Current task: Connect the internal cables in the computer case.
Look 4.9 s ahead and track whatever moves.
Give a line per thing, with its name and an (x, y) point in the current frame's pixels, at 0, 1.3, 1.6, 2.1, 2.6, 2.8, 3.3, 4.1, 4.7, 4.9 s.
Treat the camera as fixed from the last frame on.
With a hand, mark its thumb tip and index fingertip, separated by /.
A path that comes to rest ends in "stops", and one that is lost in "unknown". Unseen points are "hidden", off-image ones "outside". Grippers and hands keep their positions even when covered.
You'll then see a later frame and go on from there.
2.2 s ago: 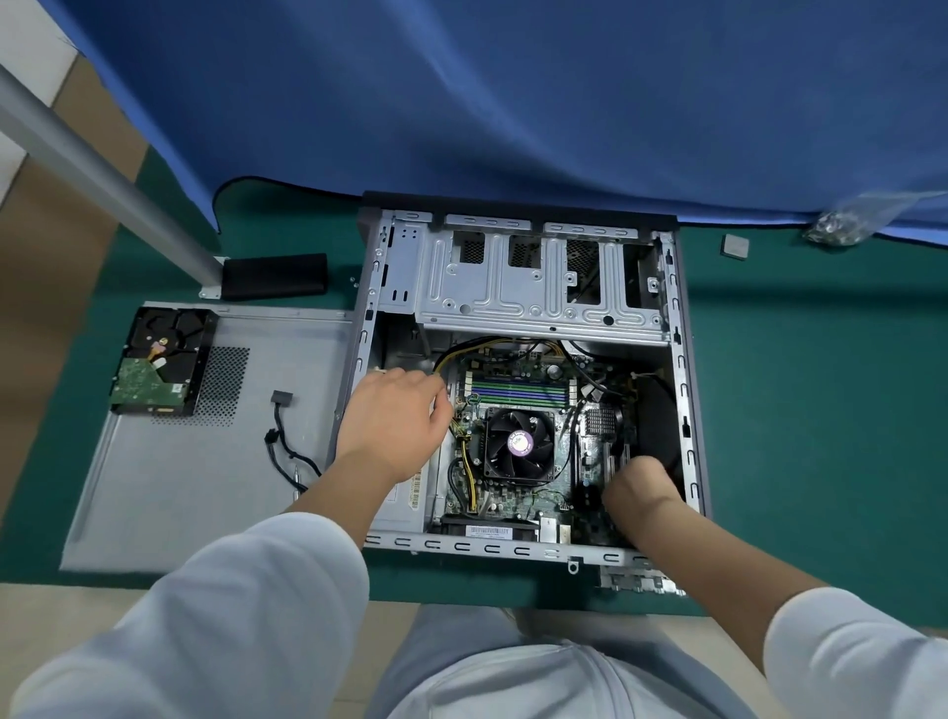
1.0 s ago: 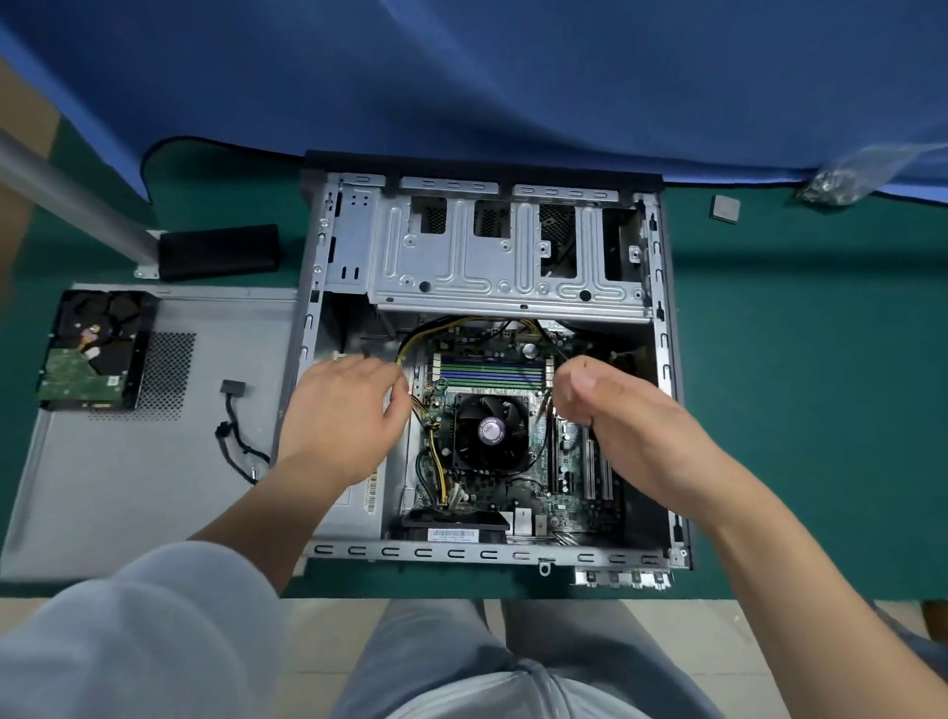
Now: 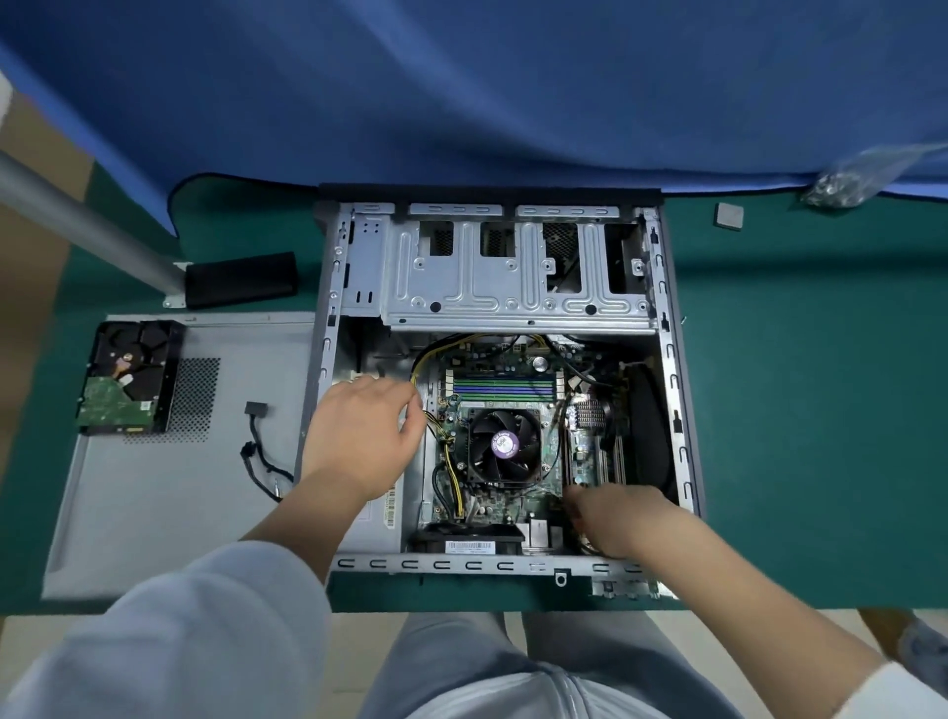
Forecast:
right hand: (605, 513)/(570, 490) (626, 477)/(629, 502) (626, 478)/(626, 498) (628, 484)/(627, 487) (622, 481)/(623, 492) (624, 481)/(624, 490) (625, 483)/(623, 490) (623, 489)/(626, 493) stops

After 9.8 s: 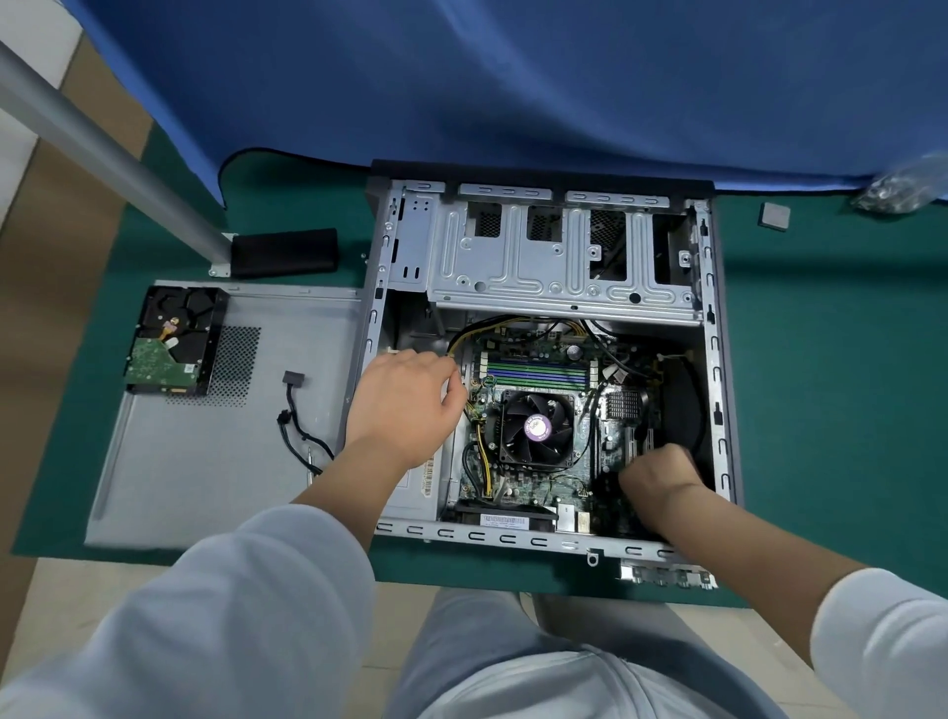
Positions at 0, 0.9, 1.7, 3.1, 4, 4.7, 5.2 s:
black cable with orange connector: hidden (601, 364) (667, 395) hidden hidden hidden hidden
right hand: (656, 478)/(654, 486) (594, 382)/(584, 360) (675, 376)/(653, 423) (665, 477)/(667, 482) (657, 478)/(657, 475) (662, 479)/(654, 475) (653, 475)/(662, 488)

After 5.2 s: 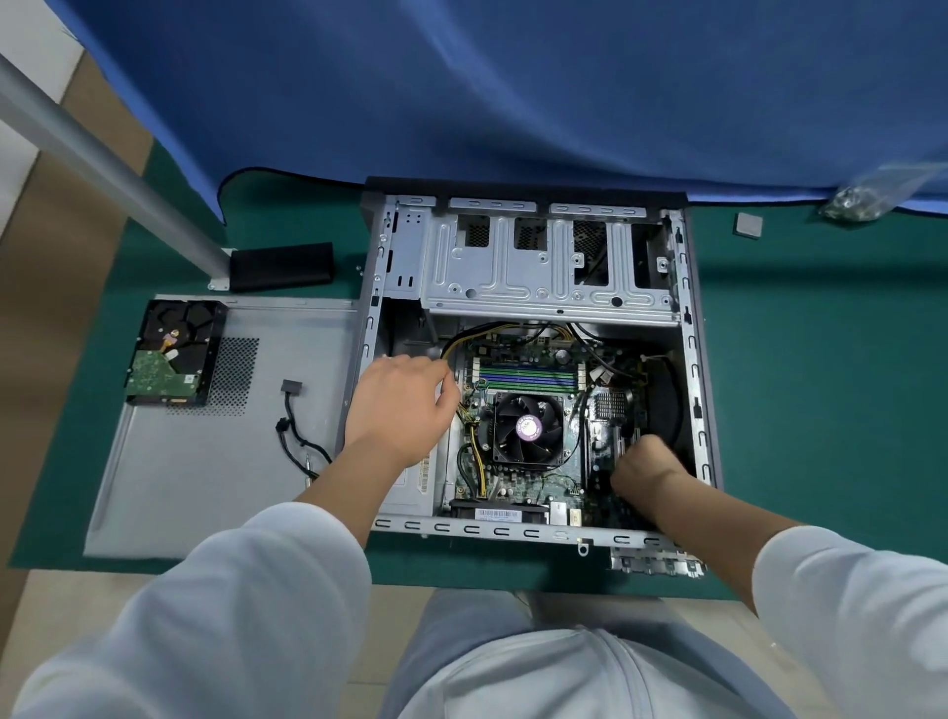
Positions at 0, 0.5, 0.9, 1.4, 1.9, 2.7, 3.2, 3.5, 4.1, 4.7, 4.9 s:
black SATA power cable: (301, 440) (301, 440) (301, 440) (301, 440) (301, 440) (301, 440) (301, 440) (301, 440) (301, 440) (333, 458) (343, 459)
left hand: (442, 373)/(434, 394) (443, 374)/(435, 395) (442, 377)/(436, 391) (443, 376)/(437, 391) (444, 374)/(439, 391) (446, 373)/(436, 392) (443, 375)/(434, 392) (443, 373)/(437, 391) (448, 373)/(440, 389) (305, 417)/(306, 407) (326, 437)/(322, 420)
right hand: (640, 472)/(650, 484) (638, 464)/(639, 472) (646, 460)/(650, 470) (631, 465)/(628, 469) (640, 464)/(636, 464) (638, 464)/(647, 483) (639, 463)/(640, 472) (630, 469)/(628, 467) (518, 447)/(507, 368) (517, 442)/(518, 370) (516, 444)/(517, 371)

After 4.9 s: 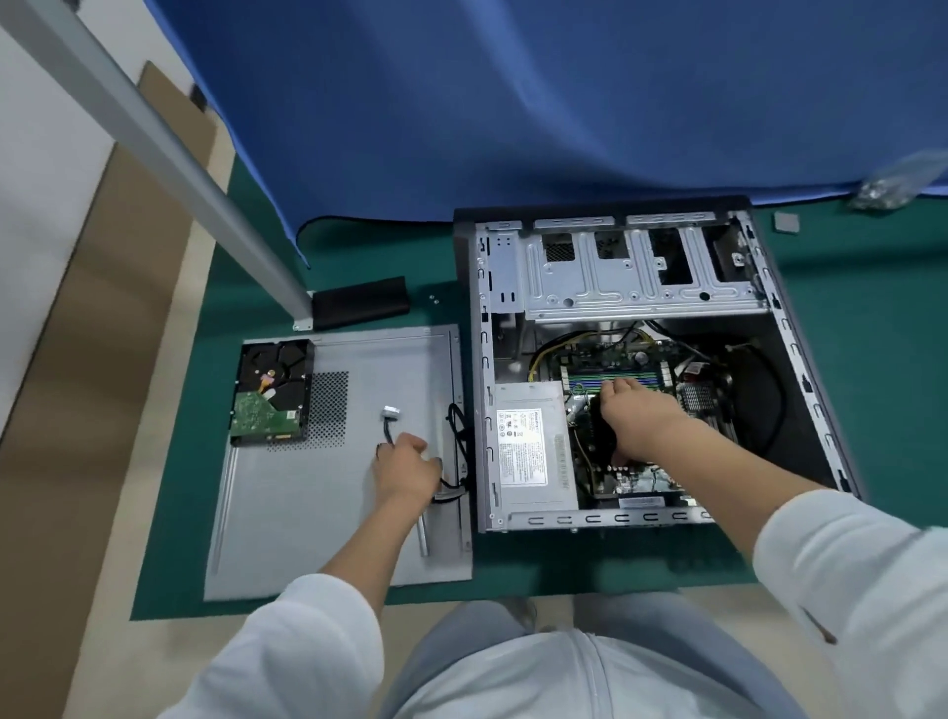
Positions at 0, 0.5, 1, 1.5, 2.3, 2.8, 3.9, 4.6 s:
black SATA power cable: (446, 477) (449, 470) (446, 431) (627, 319) (645, 365) (676, 373) (549, 432) (523, 444)
left hand: (431, 456)/(421, 442) (437, 463)/(446, 445) (421, 353)/(412, 315) (621, 322)/(636, 275) (545, 344)/(557, 350) (647, 369)/(641, 342) (524, 348)/(508, 345) (521, 371)/(531, 339)
right hand: (621, 442)/(609, 373) (616, 453)/(607, 369) (595, 420)/(597, 378) (626, 267)/(603, 287) (753, 307)/(712, 307) (687, 364)/(668, 359) (569, 417)/(567, 429) (551, 397)/(574, 414)

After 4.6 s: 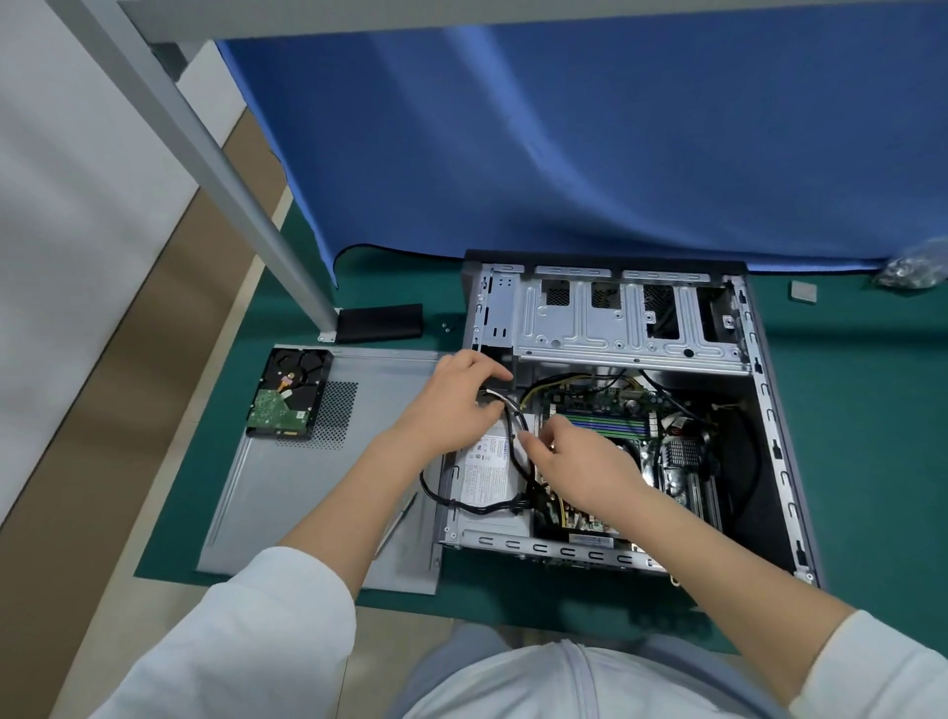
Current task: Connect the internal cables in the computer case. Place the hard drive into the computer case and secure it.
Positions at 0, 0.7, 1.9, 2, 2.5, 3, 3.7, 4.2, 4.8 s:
hard drive with green circuit board: (289, 393) (286, 387) (384, 367) (387, 334) (626, 338) (722, 406) (653, 438) (652, 430) (676, 438)
left hand: (496, 400)/(511, 372) (346, 412)/(325, 389) (410, 373)/(359, 336) (416, 339)/(359, 296) (659, 339)/(579, 278) (662, 374)/(636, 382) (600, 413)/(607, 425) (599, 412)/(604, 423) (623, 420)/(627, 430)
right hand: (518, 427)/(541, 446) (458, 347)/(467, 330) (466, 352)/(468, 334) (464, 347)/(468, 333) (643, 345)/(617, 358) (744, 443)/(724, 421) (727, 437)/(708, 394) (698, 499)/(692, 423) (685, 497)/(664, 439)

